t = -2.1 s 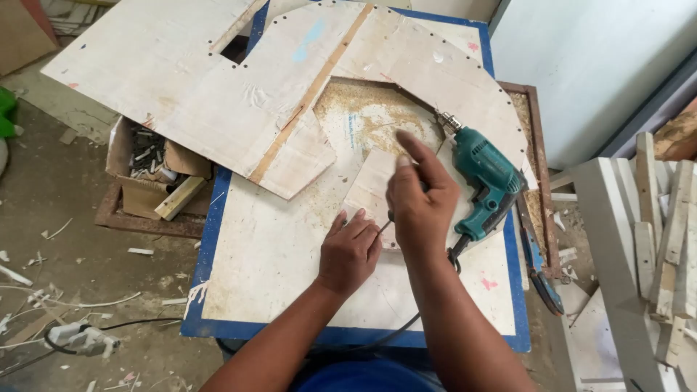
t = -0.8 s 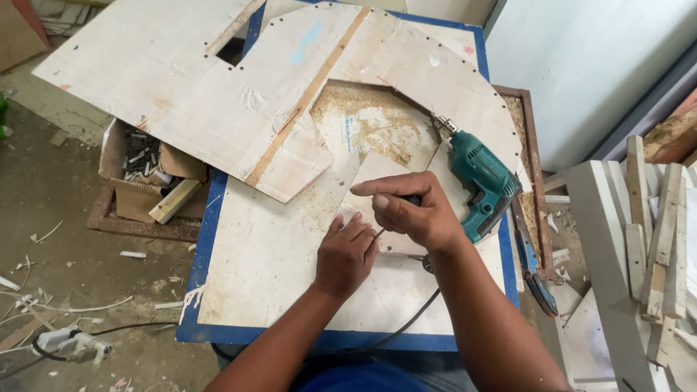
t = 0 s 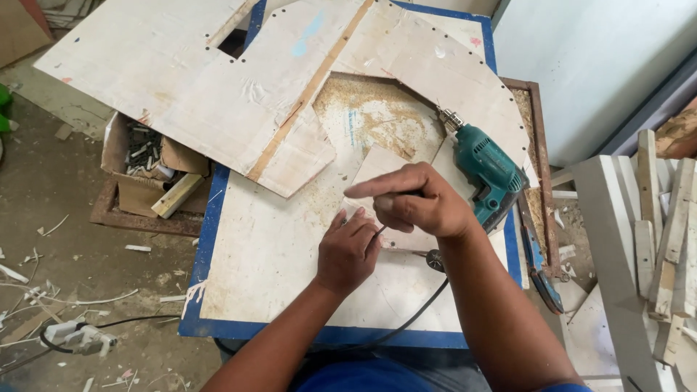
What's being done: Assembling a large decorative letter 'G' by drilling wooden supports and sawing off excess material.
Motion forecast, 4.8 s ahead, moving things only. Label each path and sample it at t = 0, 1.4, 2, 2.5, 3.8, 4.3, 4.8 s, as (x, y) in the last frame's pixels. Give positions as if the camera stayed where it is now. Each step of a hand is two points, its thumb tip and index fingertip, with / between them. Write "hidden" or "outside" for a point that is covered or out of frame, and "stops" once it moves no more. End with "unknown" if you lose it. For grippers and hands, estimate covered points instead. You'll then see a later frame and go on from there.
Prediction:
black-handled screwdriver: (401, 208) (416, 215) (392, 198) (375, 191) (373, 163) (379, 169) (385, 176)
left hand: (381, 235)/(377, 232) (383, 237)/(348, 196) (356, 220)/(349, 208) (354, 218)/(350, 207) (393, 176)/(381, 165) (409, 188)/(386, 184) (406, 165)/(396, 176)
right hand: (383, 207)/(355, 194) (425, 172)/(404, 161) (417, 157)/(393, 145) (371, 174)/(334, 165) (334, 174)/(365, 155) (346, 156)/(316, 151) (341, 157)/(317, 142)

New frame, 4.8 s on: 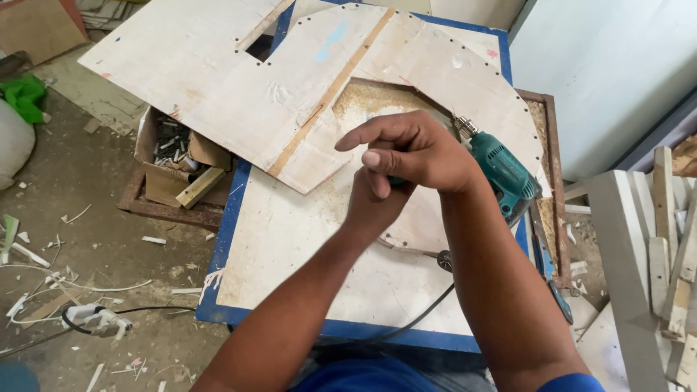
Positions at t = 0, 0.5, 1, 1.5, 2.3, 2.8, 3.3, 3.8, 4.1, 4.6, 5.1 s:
black-handled screwdriver: (396, 180) (388, 188) (380, 196) hidden hidden (384, 186) hidden hidden hidden (379, 191) (382, 188)
left hand: (418, 172)/(407, 181) (387, 191)/(375, 205) (397, 190)/(385, 198) (410, 207)/(400, 206) (400, 196)/(391, 204) (399, 184)/(389, 192) (406, 211)/(399, 207) (403, 213)/(396, 222) (391, 194)/(381, 206) (390, 197)/(383, 206) (410, 213)/(396, 215)
right hand: (357, 158)/(335, 143) (371, 119)/(352, 105) (406, 115)/(385, 101) (355, 154)/(324, 147) (402, 121)/(382, 102) (414, 112)/(401, 91) (358, 147)/(329, 138) (333, 187)/(302, 174) (383, 116)/(364, 102) (386, 117)/(367, 99) (355, 146)/(330, 137)

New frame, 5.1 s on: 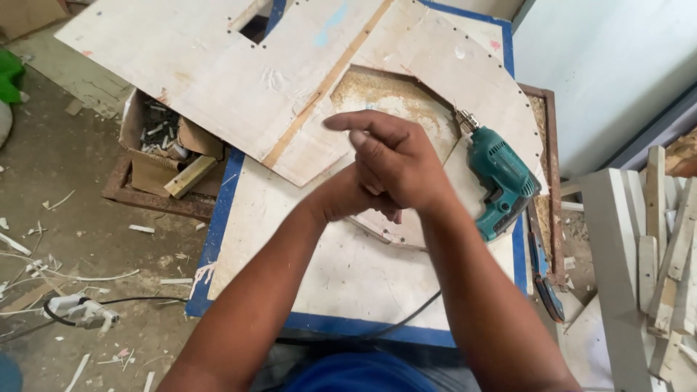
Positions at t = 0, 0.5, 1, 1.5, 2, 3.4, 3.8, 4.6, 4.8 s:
left hand: (411, 206)/(396, 208) (391, 214)/(399, 210) (408, 192)/(403, 206) (391, 191)/(379, 201) (404, 200)/(393, 208) (392, 192)/(381, 206) (386, 188)/(381, 194) (387, 197)/(378, 212) (406, 215)/(397, 221)
right hand: (358, 136)/(331, 125) (346, 192)/(316, 169) (387, 118)/(363, 107) (398, 117)/(379, 100) (370, 137)/(349, 119) (394, 129)/(373, 113) (394, 119)/(374, 98) (387, 135)/(371, 120) (347, 181)/(317, 163)

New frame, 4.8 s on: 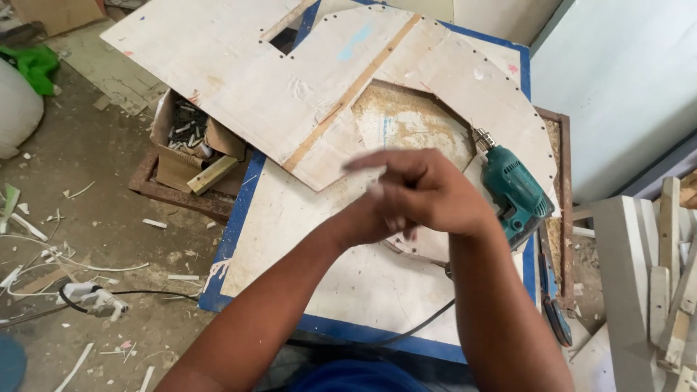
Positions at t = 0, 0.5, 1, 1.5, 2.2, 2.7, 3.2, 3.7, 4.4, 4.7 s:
left hand: (421, 227)/(411, 231) (413, 203)/(403, 220) (410, 196)/(396, 209) (424, 231)/(423, 234) (427, 220)/(422, 218) (418, 226)/(418, 232) (406, 210)/(399, 216) (402, 202)/(396, 213) (400, 203)/(389, 212) (407, 225)/(409, 229)
right hand: (372, 187)/(345, 169) (420, 141)/(398, 128) (431, 138)/(415, 115) (388, 196)/(357, 180) (389, 171)/(365, 150) (382, 204)/(350, 182) (393, 148)/(373, 138) (430, 138)/(412, 120) (380, 146)/(364, 132) (367, 207)/(338, 181)

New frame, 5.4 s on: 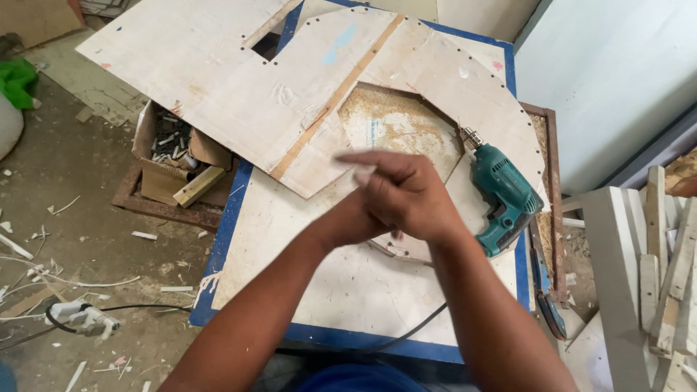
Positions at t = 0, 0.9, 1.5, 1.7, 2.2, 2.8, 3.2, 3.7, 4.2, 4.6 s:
left hand: (392, 200)/(385, 207) (398, 205)/(392, 211) (399, 202)/(388, 210) (409, 213)/(407, 219) (394, 210)/(381, 223) (391, 203)/(381, 219) (396, 219)/(393, 219) (406, 205)/(397, 221) (391, 207)/(380, 216) (408, 225)/(401, 232)
right hand: (363, 171)/(340, 157) (414, 137)/(395, 124) (410, 135)/(392, 118) (375, 165)/(356, 150) (404, 146)/(381, 130) (413, 139)/(399, 113) (364, 178)/(335, 165) (370, 179)/(348, 157) (404, 151)/(393, 126) (363, 185)/(335, 162)

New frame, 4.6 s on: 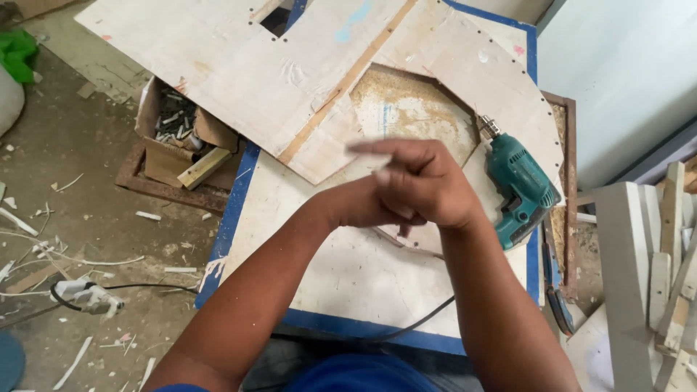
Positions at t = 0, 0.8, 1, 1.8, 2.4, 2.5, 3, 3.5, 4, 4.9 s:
black-handled screwdriver: hidden hidden hidden (394, 193) (412, 183) (417, 181) (413, 178) (409, 176) hidden hidden
left hand: (423, 216)/(414, 223) (412, 199)/(405, 208) (402, 200)/(392, 206) (399, 197)/(394, 208) (440, 208)/(430, 213) (433, 202)/(422, 205) (417, 201)/(401, 207) (420, 198)/(410, 201) (408, 202)/(401, 201) (398, 199)/(398, 212)
right hand: (381, 173)/(352, 148) (396, 125)/(380, 100) (425, 130)/(408, 110) (397, 138)/(372, 120) (394, 208)/(362, 198) (398, 212)/(356, 191) (375, 164)/(347, 146) (381, 197)/(343, 167) (417, 135)/(398, 114) (387, 154)/(356, 142)

